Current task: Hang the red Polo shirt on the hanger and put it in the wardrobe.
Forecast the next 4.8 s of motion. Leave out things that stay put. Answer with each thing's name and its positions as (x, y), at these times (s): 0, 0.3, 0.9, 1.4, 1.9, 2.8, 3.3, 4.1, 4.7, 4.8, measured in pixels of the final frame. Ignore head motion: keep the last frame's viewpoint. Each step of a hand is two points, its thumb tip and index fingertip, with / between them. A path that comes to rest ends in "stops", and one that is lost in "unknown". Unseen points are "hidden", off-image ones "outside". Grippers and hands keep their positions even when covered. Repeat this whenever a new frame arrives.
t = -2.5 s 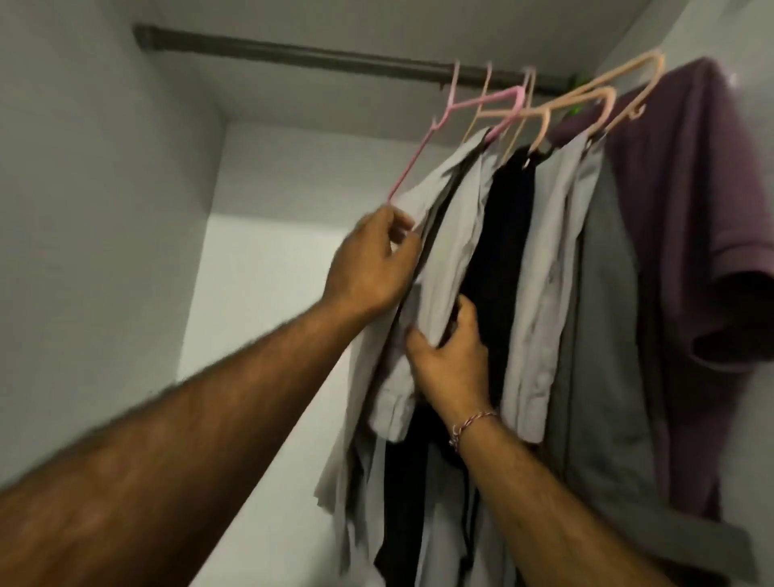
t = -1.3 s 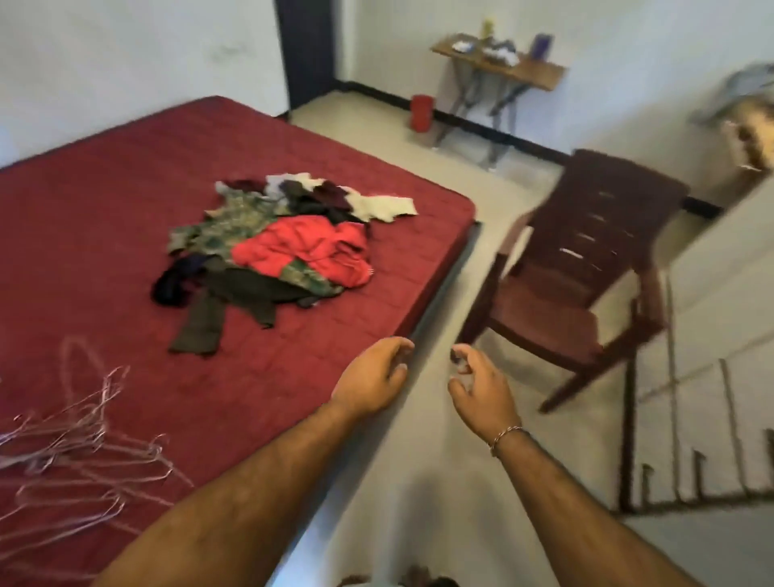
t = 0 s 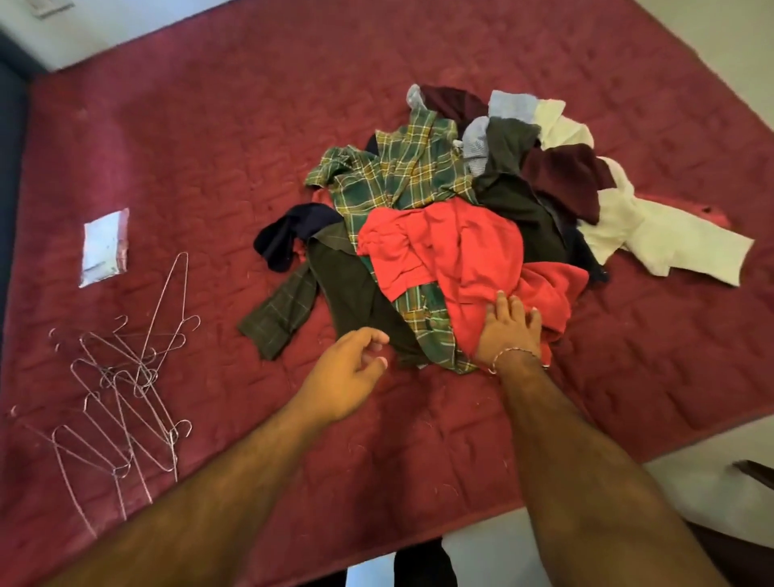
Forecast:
red polo shirt: (466, 266) (431, 278) (109, 432) outside outside (19, 488) (10, 460) outside outside outside
metal wire hanger: (88, 472) (88, 472) (88, 472) (88, 472) (79, 483) (69, 451) outside outside outside outside
left hand: (378, 363)/(386, 344) (340, 335)/(352, 343) (115, 399)/(158, 364) (55, 445)/(53, 446) (84, 492)/(99, 476) outside outside outside unknown
right hand: (485, 331)/(488, 305) (385, 320)/(370, 322) (264, 353)/(260, 304) (111, 426)/(124, 417) (85, 453)/(83, 447) (48, 352)/(59, 353) outside outside unknown

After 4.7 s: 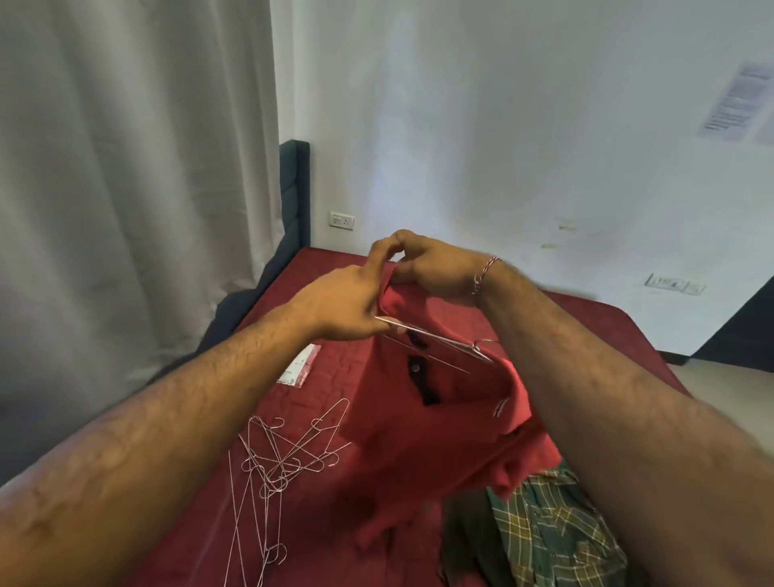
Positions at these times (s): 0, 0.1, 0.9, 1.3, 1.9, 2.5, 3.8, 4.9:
red polo shirt: (435, 418) (431, 418) (427, 433) (409, 443) (405, 445) (407, 465) (412, 457) (359, 479)
metal wire hanger: (441, 345) (442, 338) (424, 332) (408, 311) (421, 378) (427, 383) (419, 369) (353, 376)
left hand: (408, 325)/(400, 242) (405, 324)/(407, 250) (369, 304)/(352, 326) (353, 343)/(351, 337) (361, 327)/(359, 345) (366, 444)/(401, 401) (406, 419)/(417, 408) (373, 410)/(364, 417)
right hand: (398, 278)/(381, 258) (402, 282)/(381, 256) (486, 349)/(490, 367) (468, 343)/(464, 321) (466, 383)/(455, 367) (446, 385)/(440, 381) (449, 368)/(445, 371) (407, 422)/(409, 421)

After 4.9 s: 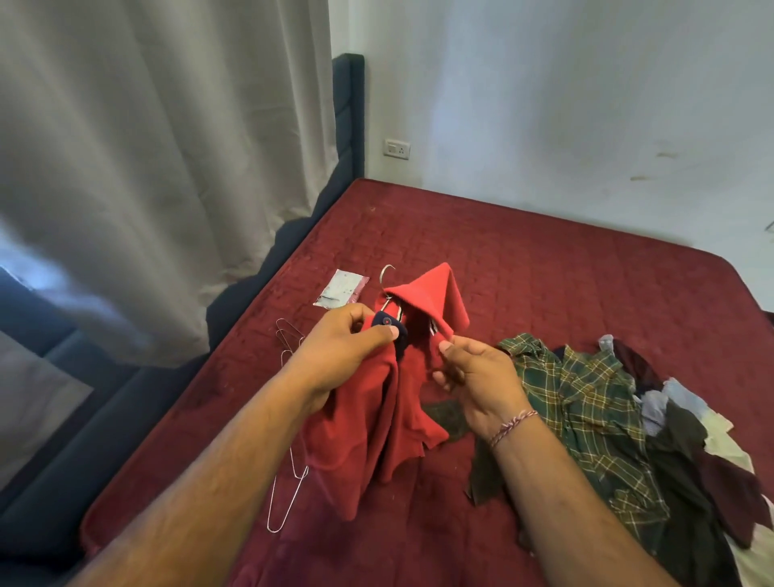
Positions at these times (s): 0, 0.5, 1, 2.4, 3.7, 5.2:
red polo shirt: (381, 393) (365, 407) (362, 409) (336, 401) (285, 391) hidden
metal wire hanger: (387, 300) (375, 309) (372, 307) (343, 299) (322, 296) hidden
left hand: (397, 328)/(389, 335) (388, 340)/(385, 352) (387, 346)/(387, 354) (355, 330)/(354, 350) (330, 340)/(317, 342) unknown
right hand: (437, 347)/(439, 346) (401, 346)/(400, 343) (392, 353)/(390, 340) (366, 341)/(363, 337) (347, 322)/(346, 304) unknown

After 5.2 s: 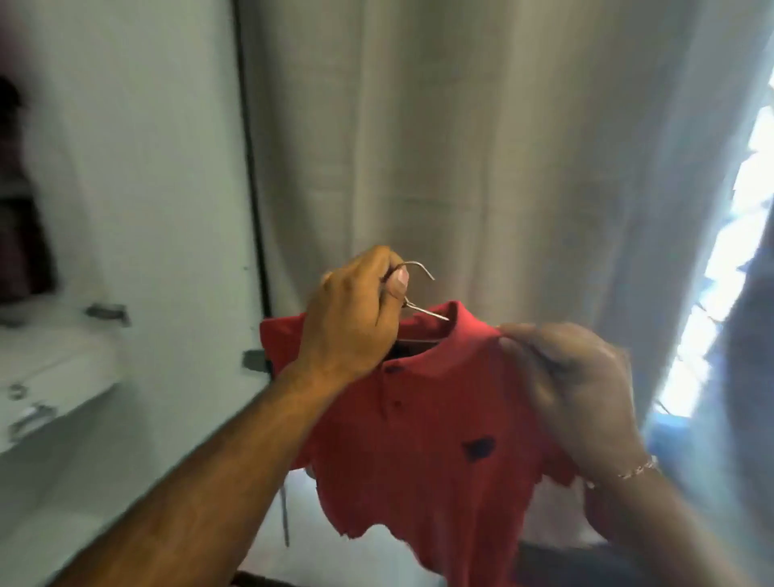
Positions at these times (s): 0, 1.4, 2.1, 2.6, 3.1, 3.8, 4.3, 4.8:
red polo shirt: (435, 436) outside outside outside outside outside outside hidden
metal wire hanger: (414, 311) outside outside outside outside hidden hidden hidden
left hand: (403, 269)/(400, 282) outside outside outside outside outside outside outside
right hand: (511, 340)/(498, 334) outside outside outside outside outside outside outside

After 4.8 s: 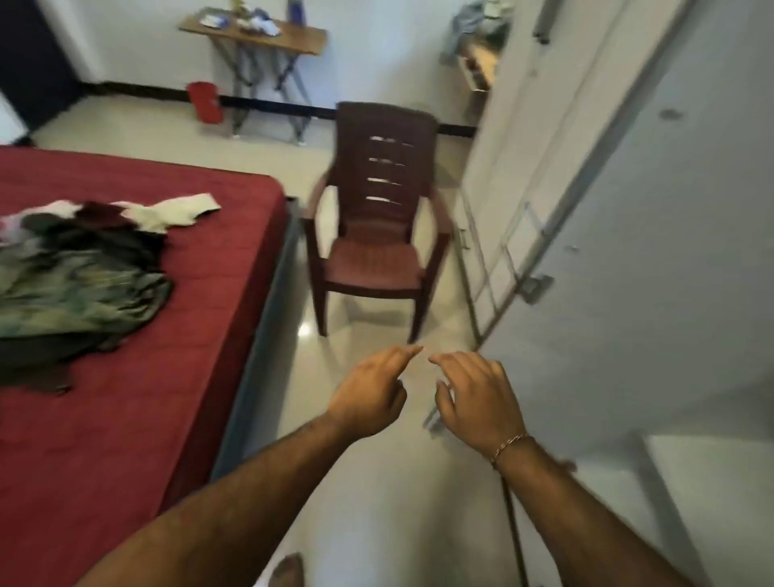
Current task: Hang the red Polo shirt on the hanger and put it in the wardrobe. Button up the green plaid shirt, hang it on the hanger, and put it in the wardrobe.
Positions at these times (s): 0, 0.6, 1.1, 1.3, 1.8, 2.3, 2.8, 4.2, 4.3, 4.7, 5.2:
green plaid shirt: (66, 297) (66, 297) (66, 297) (66, 297) (66, 297) outside outside outside outside outside (99, 476)
left hand: (395, 386)/(415, 344) (53, 324)/(41, 291) (32, 305)/(17, 292) (47, 283)/(37, 273) (73, 251)/(67, 247) (37, 223)/(37, 218) outside unknown
right hand: (442, 385)/(432, 362) (145, 305)/(129, 286) (126, 286)/(117, 278) (134, 275)/(133, 269) (154, 281)/(152, 280) (41, 218)/(31, 215) outside outside outside outside (59, 436)/(53, 429)

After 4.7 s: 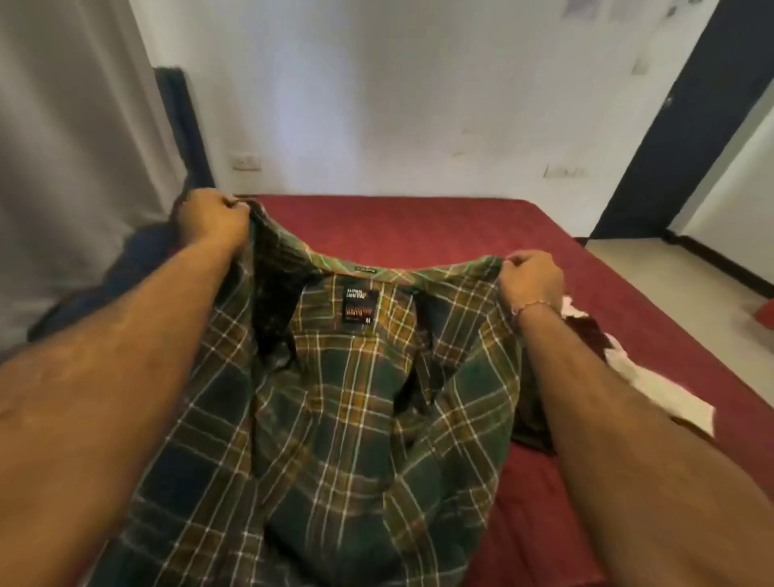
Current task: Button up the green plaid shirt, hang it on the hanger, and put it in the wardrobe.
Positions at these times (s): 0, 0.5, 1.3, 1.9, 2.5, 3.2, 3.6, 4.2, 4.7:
green plaid shirt: (339, 424) (355, 479) (365, 487) (347, 494) (344, 507) (342, 509) (343, 502) (348, 494) (339, 501)
left hand: (244, 208)/(240, 213) (346, 440)/(348, 433) (347, 445)/(347, 437) (350, 451)/(347, 453) (339, 466)/(342, 466) (343, 465)/(348, 468) (334, 482)/(332, 465) (311, 445)/(310, 447) (310, 487)/(307, 459)
right hand: (510, 262)/(502, 261) (375, 456)/(380, 449) (343, 446)/(353, 453) (360, 454)/(362, 458) (350, 472)/(350, 469) (352, 470)/(351, 464) (362, 474)/(363, 472) (380, 458)/(381, 463) (360, 482)/(365, 488)

